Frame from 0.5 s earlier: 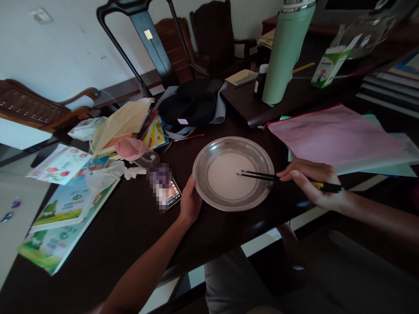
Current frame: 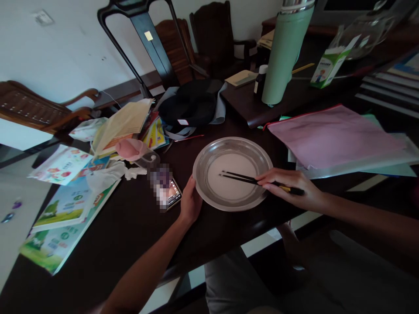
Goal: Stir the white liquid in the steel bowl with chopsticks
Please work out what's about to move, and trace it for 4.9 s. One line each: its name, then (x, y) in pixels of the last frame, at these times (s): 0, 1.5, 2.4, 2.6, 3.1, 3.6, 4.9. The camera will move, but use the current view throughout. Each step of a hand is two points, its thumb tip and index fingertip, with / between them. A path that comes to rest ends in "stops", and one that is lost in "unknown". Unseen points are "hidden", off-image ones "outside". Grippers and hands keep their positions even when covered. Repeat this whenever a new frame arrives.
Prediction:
pair of black chopsticks: (263, 182) (270, 190) (265, 185) (266, 176) (272, 189) (291, 178) (264, 186)
right hand: (266, 186)/(259, 187) (272, 190)/(265, 194) (268, 188)/(261, 189) (268, 179)/(263, 181) (274, 188)/(267, 192) (288, 172)/(282, 182) (266, 189)/(260, 190)

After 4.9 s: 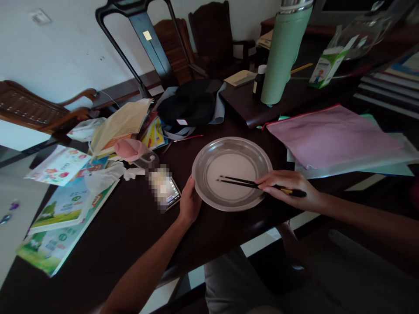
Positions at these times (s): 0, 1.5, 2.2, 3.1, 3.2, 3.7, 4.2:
pair of black chopsticks: (263, 186) (282, 189) (292, 180) (281, 186) (268, 187) (288, 179) (259, 179)
right hand: (265, 189)/(259, 190) (283, 185)/(273, 192) (294, 169)/(284, 182) (282, 179)/(273, 188) (272, 185)/(263, 189) (287, 172)/(279, 183) (262, 182)/(255, 182)

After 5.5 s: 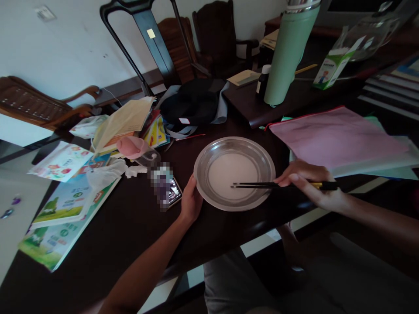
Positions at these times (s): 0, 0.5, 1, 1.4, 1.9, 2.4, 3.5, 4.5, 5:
pair of black chopsticks: (285, 185) (269, 175) (270, 186) (277, 174) (266, 184) (295, 178) (267, 184) (263, 174) (279, 184)
right hand: (287, 178)/(279, 188) (270, 175)/(266, 178) (272, 184)/(265, 189) (277, 172)/(273, 177) (268, 184)/(262, 186) (296, 168)/(286, 181) (269, 183)/(264, 187) (265, 177)/(259, 178) (280, 179)/(272, 187)

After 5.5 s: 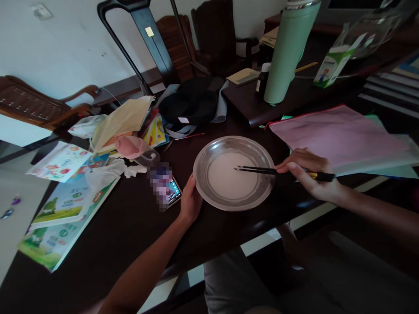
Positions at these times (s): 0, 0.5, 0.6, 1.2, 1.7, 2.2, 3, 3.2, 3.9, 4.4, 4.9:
pair of black chopsticks: (285, 173) (264, 178) (268, 173) (269, 183) (295, 178) (266, 174) (270, 173) (293, 177) (283, 176) (261, 182) (290, 187)
right hand: (286, 166)/(278, 176) (266, 179)/(260, 181) (269, 173)/(264, 176) (271, 179)/(264, 185) (299, 167)/(288, 182) (268, 175)/(263, 178) (271, 172)/(266, 177) (296, 166)/(287, 180) (285, 169)/(277, 180) (264, 184)/(258, 185) (295, 176)/(284, 190)

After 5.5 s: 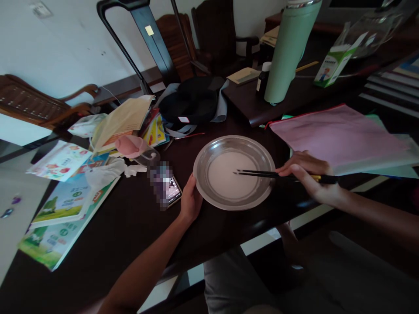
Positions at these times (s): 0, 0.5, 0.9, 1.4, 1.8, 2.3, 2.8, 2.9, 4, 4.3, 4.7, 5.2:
pair of black chopsticks: (287, 175) (263, 183) (293, 180) (264, 179) (291, 184) (269, 178) (274, 188) (268, 186) (283, 178) (275, 187) (270, 173) (269, 186)
right hand: (289, 168)/(280, 179) (266, 181)/(260, 185) (295, 169)/(285, 184) (264, 179)/(259, 182) (296, 174)/(284, 187) (270, 176)/(264, 180) (276, 182)/(269, 190) (271, 182)/(265, 189) (284, 172)/(276, 182) (277, 182)/(270, 190) (271, 173)/(265, 178) (270, 183)/(264, 188)

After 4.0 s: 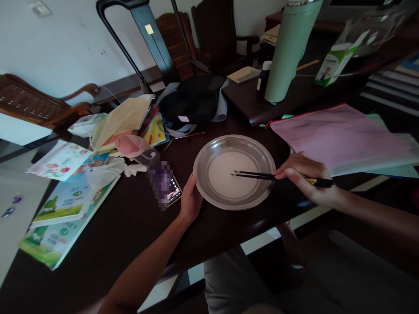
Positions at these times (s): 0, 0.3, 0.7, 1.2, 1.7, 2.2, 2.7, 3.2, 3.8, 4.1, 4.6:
pair of black chopsticks: (283, 178) (275, 187) (270, 173) (269, 185) (292, 179) (266, 175) (272, 187) (292, 179) (272, 173) (292, 181) (270, 171)
right hand: (284, 172)/(276, 182) (277, 181)/(270, 190) (271, 173)/(266, 177) (270, 183)/(264, 187) (293, 169)/(284, 182) (267, 175)/(261, 178) (273, 184)/(268, 189) (295, 170)/(284, 182) (273, 172)/(267, 176) (297, 171)/(285, 185) (271, 171)/(264, 174)

